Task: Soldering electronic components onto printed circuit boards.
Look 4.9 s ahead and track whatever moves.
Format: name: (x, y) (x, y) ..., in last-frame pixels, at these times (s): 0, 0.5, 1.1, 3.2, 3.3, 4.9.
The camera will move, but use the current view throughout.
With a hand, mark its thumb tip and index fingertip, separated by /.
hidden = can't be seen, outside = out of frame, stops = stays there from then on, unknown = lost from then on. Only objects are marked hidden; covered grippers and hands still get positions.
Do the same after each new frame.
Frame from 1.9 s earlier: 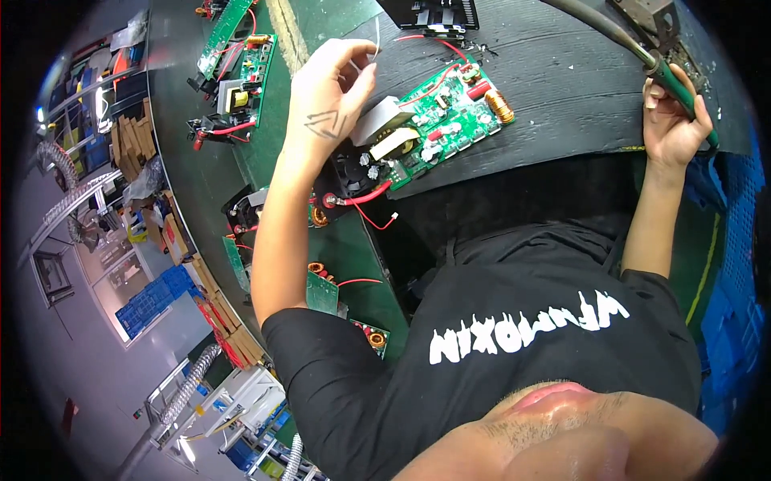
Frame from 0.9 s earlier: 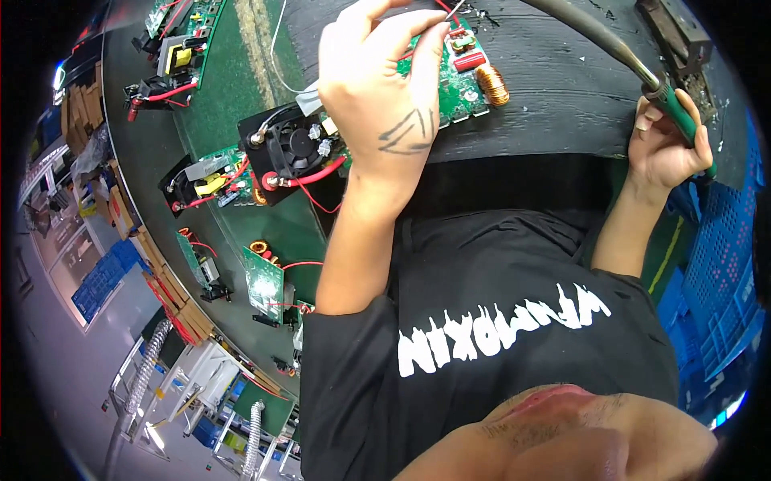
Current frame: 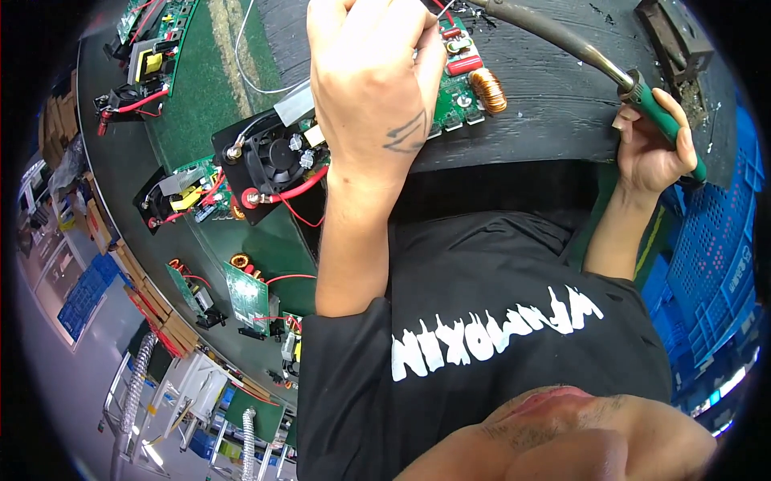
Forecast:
green-handled soldering iron: (612, 72) (610, 70) (607, 67) (620, 59) (619, 59) (644, 42)
silver solder wire: (241, 70) (241, 70) (251, 65) (261, 65) (262, 64) hidden
left hand: (431, 30)/(434, 15) (431, 29)/(434, 15) (427, 22)/(430, 8) outside outside (180, 301)/(161, 293)
right hand: (689, 136)/(650, 81) (689, 142)/(651, 84) (685, 133)/(646, 79) (695, 136)/(657, 80) (695, 136)/(658, 80) (699, 114)/(672, 70)

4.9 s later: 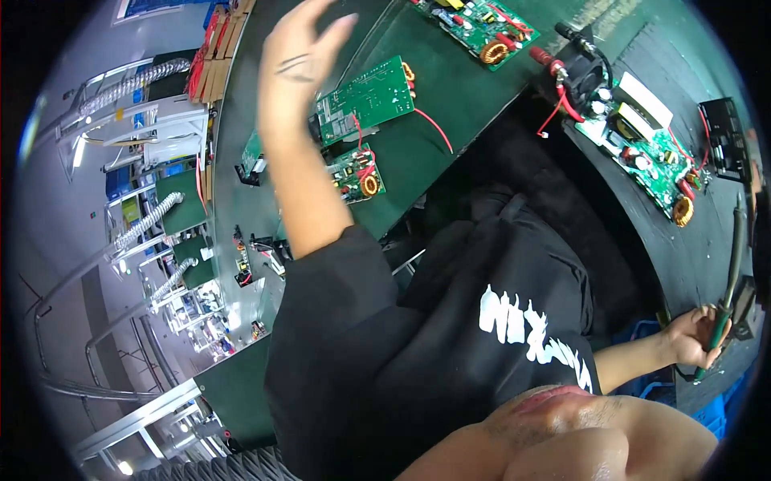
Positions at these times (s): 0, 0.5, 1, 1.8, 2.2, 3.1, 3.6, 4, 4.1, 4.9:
green-handled soldering iron: (731, 289) (736, 292) (740, 295) (724, 298) (723, 294) (724, 274) (725, 281) (716, 270) (715, 274) (710, 269)
small green circuit board with black end panel: (252, 160) (253, 167) (226, 151) (420, 46) (412, 38) stops
left hand: (330, 25)/outside (259, 171)/(252, 128) (210, 130)/(201, 129) (418, 71)/(457, 25) outside (671, 135)/(677, 125) (705, 175)/(705, 165) (702, 172)/(708, 167) (708, 173)/(717, 167) (725, 174)/(730, 169)

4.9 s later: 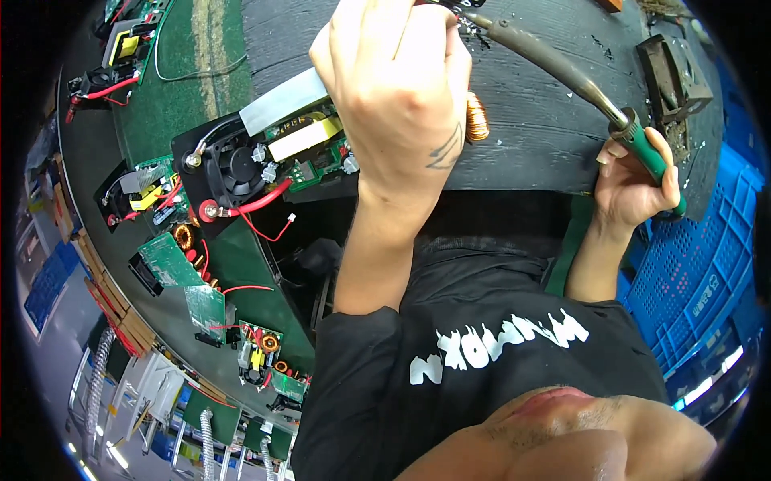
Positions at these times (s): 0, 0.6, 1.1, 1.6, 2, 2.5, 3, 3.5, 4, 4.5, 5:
green-handled soldering iron: (596, 99) (598, 91) (599, 91) (600, 91) (599, 89) (600, 90) (599, 89) (609, 95) (613, 96) (601, 90) (602, 90)
left hand: (472, 7)/outside (448, 26)/(453, 8) (473, 6)/outside (473, 9)/outside (478, 9)/outside (477, 10)/outside (476, 9)/outside (473, 9)/outside stops

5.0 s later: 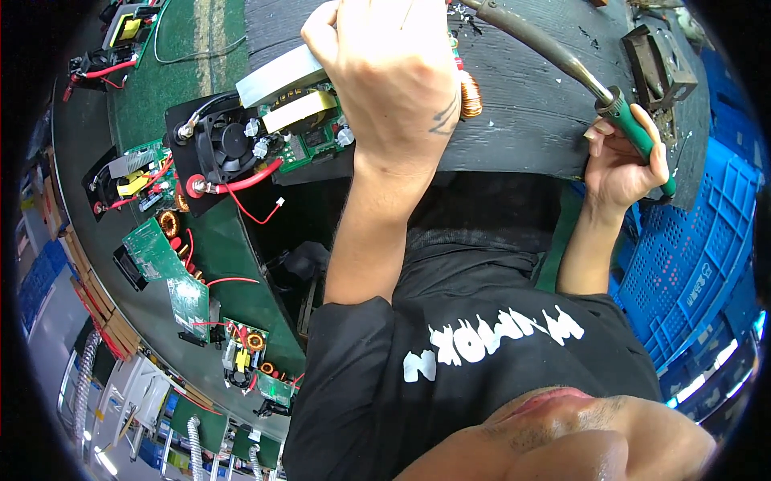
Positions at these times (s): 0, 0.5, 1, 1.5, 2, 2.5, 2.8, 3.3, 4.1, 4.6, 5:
left hand: outside outside outside outside outside outside outside outside outside outside (414, 38)/outside
right hand: (665, 150)/(627, 97) (664, 150)/(628, 98) (664, 151)/(628, 98) (664, 150)/(627, 97) (661, 151)/(625, 101) (661, 153)/(626, 101) (662, 154)/(626, 102) (663, 151)/(626, 98) (666, 155)/(633, 105) (664, 160)/(636, 113) (661, 166)/(634, 120)

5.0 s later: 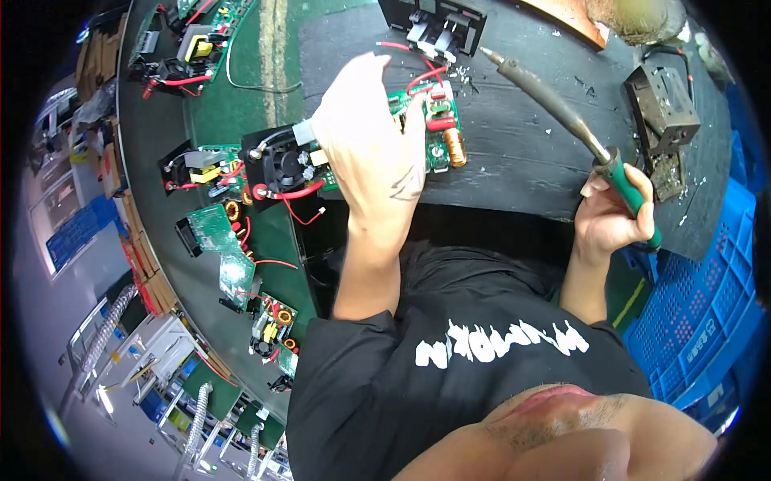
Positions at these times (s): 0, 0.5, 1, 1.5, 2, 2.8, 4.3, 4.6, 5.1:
green-handled soldering iron: (584, 136) (583, 139) (590, 129) (595, 107) (598, 126) (593, 131) (596, 132) (631, 133) (701, 98)
short red lead wire: (395, 46) (391, 48) (420, 61) (422, 47) (424, 59) (430, 67) (452, 79) (439, 72) (455, 74)
left hand: (423, 100)/(386, 57) (376, 52)/(368, 42) (405, 60)/(403, 48) (390, 66)/(411, 51) (387, 80)/(395, 61) (472, 101)/(442, 87) (459, 69)/(446, 61) (437, 79)/(440, 70) (449, 81)/(444, 58)
right hand: (654, 212)/(628, 167) (648, 208)/(619, 163) (644, 199)/(621, 155) (652, 179)/(631, 133) (648, 191)/(625, 143) (649, 209)/(628, 157) (660, 215)/(638, 161) (684, 226)/(663, 163) unknown

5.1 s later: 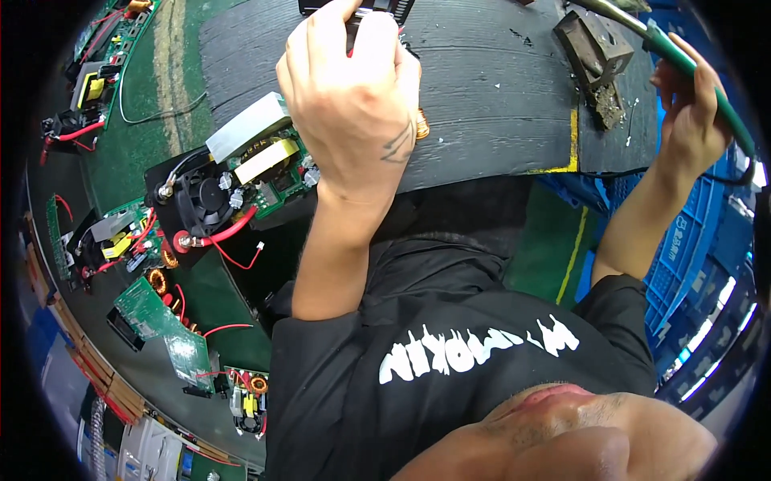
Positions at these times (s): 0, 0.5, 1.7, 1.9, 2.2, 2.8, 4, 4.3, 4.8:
green-handled soldering iron: (636, 26) (633, 7) (615, 40) (600, 32) (588, 31) (573, 26) (535, 58) (544, 67) (540, 74)
short red lead wire: (399, 34) (347, 52) (388, 41) (388, 38) (385, 35) (379, 32) (366, 35) stops
left hand: (390, 44)/(385, 17) (411, 26)/(387, 4) (382, 47)/(380, 40) (384, 47)/(379, 42) (380, 44)/(379, 36) (377, 43)/(372, 37) (372, 46)/(370, 44) (374, 46)/(371, 41) (383, 32)/(371, 27)

